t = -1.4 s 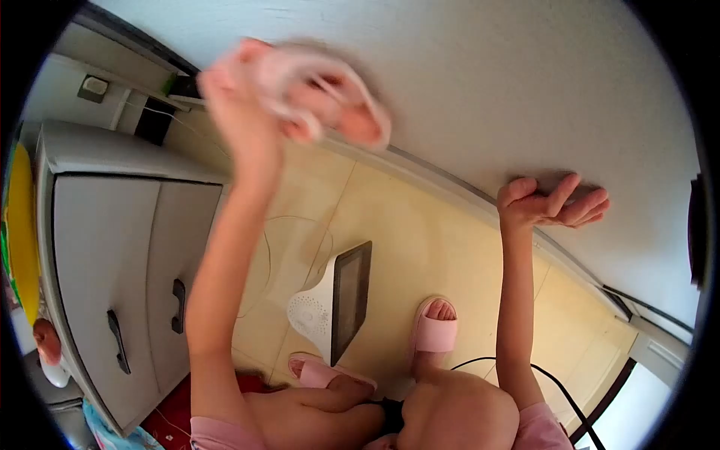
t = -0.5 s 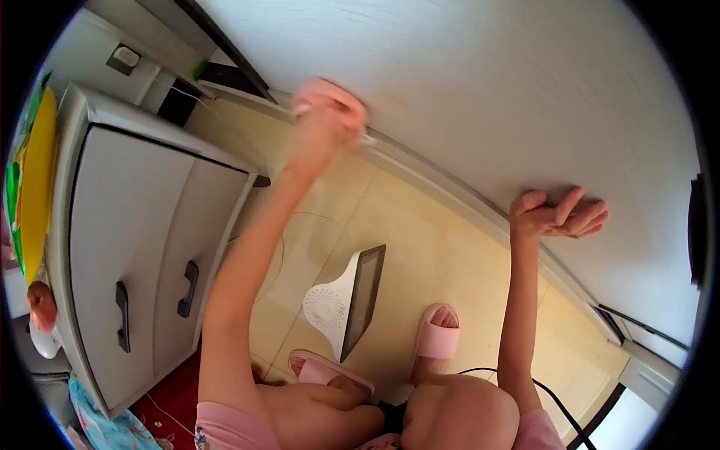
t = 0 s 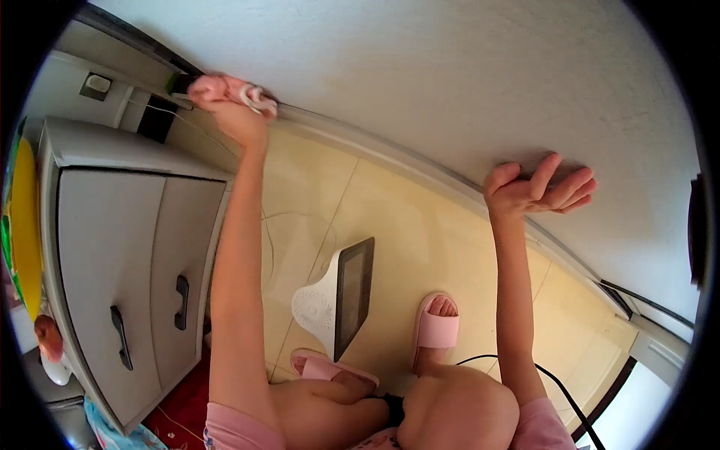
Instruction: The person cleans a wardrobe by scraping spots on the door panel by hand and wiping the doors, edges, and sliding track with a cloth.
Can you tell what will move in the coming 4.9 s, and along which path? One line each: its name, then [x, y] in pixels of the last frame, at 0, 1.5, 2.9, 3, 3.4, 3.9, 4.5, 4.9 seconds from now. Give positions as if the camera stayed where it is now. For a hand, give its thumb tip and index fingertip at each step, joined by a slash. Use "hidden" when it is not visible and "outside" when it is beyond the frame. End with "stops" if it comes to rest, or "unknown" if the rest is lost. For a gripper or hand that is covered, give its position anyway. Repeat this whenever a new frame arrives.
pink cleaning cloth with white trim: [233, 93] [396, 225] [412, 188] [403, 188] [563, 287] [474, 237] [423, 227] [600, 291]
light gray sliding wardrobe door: [461, 79] [515, 123] stops
left hand: [229, 88]/[214, 93] [403, 209]/[404, 207] [405, 161]/[395, 171] [398, 157]/[387, 166] [431, 196]/[415, 194] [383, 170]/[365, 176] [323, 173]/[309, 178] [374, 179]/[363, 175]
right hand: [522, 165]/[551, 148] [403, 262]/[418, 220] [411, 193]/[411, 187] [402, 196]/[407, 185] [565, 288]/[569, 281] [470, 226]/[482, 229] [427, 234]/[427, 230] [610, 288]/[615, 283]

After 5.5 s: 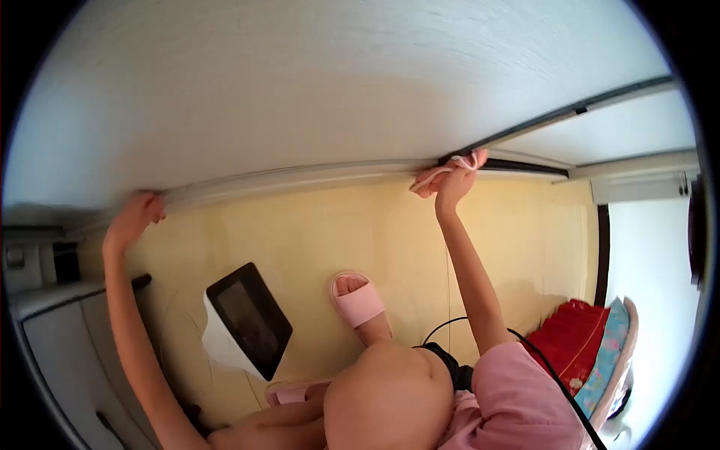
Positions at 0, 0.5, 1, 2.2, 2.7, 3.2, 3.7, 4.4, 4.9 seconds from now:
pink cleaning cloth with white trim: [450, 173] [339, 178] [201, 207] hidden [281, 129] hidden hidden [123, 73] hidden
left hand: [160, 198]/[158, 213] [148, 227]/[151, 237] [134, 231]/[135, 230] [40, 296]/[50, 277] [61, 284]/[76, 264] [45, 238]/[50, 227] unknown
right hand: [468, 161]/[468, 147] [316, 187]/[323, 175] [202, 201]/[196, 201] unknown

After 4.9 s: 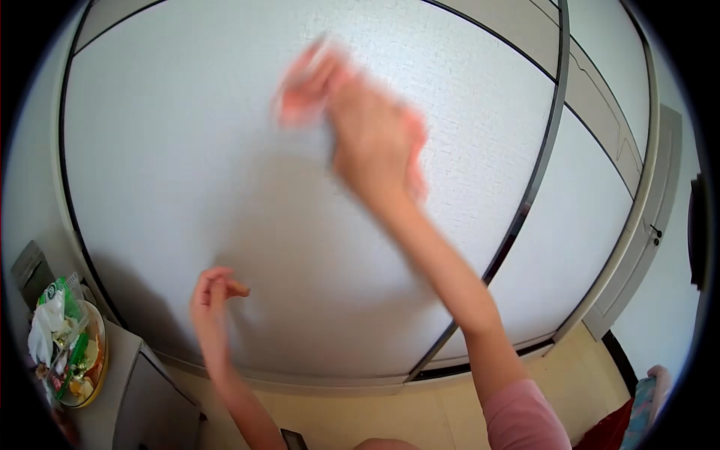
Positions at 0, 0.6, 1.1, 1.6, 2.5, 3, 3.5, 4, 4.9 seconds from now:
pink cleaning cloth with white trim: [343, 101] outside [223, 230] [151, 236] [127, 74] [184, 317] [266, 364] [308, 378] [308, 382]
left hand: [218, 275]/[229, 273] [194, 279]/[203, 274] [156, 282]/[165, 274] [116, 315]/[128, 305] [87, 311]/[92, 293] unknown
right hand: [351, 122]/[342, 95] [338, 16]/outside [200, 263]/[186, 240] [146, 239]/[135, 223] [100, 84]/[97, 69] [170, 319]/[162, 312] [249, 373]/[237, 369] [325, 375]/[307, 359] [325, 389]/[325, 381]

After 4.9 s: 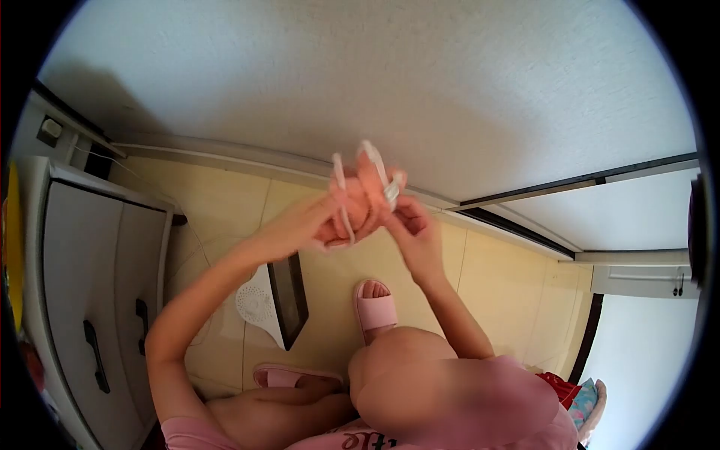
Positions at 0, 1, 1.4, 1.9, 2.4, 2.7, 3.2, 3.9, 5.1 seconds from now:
pink cleaning cloth with white trim: [360, 200] [370, 195] [369, 202] [351, 221] [347, 227] [340, 203] [333, 191] [560, 213] hidden
left hand: [340, 197]/[351, 218] [277, 205]/[292, 172] [280, 179]/[292, 168] [339, 201]/[349, 202] [324, 199]/[347, 201] [319, 163]/[323, 158] [313, 169]/[330, 166] [296, 157]/[317, 136] [218, 68]/[148, 44]
right hand: [381, 216]/[383, 201] [451, 237]/[453, 223] [454, 219]/[451, 210] [377, 235]/[361, 222] [405, 225]/[357, 207] [401, 200]/[364, 189] [403, 219]/[415, 176] [601, 272]/[613, 218] unknown

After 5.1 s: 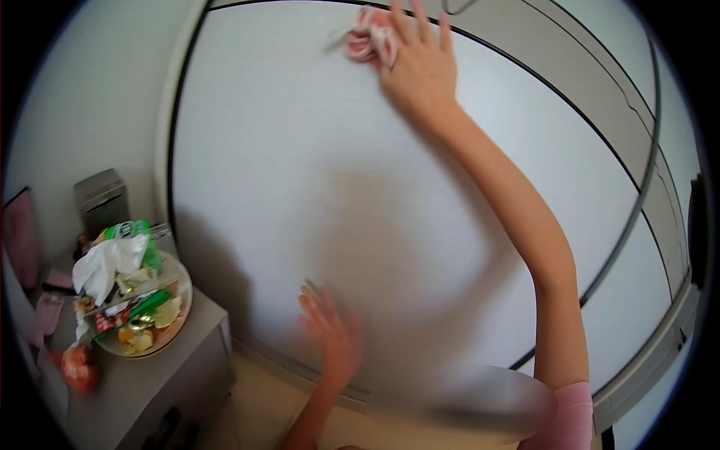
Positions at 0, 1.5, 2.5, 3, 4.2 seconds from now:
pink cleaning cloth with white trim: [380, 37] [208, 106] [188, 184] [186, 212] [266, 317]
left hand: [349, 317]/[326, 290] [341, 314]/[328, 289] [341, 310]/[327, 289] [339, 316]/[329, 294] [324, 365]/[311, 352]
right hand: [376, 50]/[382, 27] [187, 113]/[181, 109] [178, 176]/[170, 167] [175, 211]/[174, 216] [256, 324]/[249, 318]

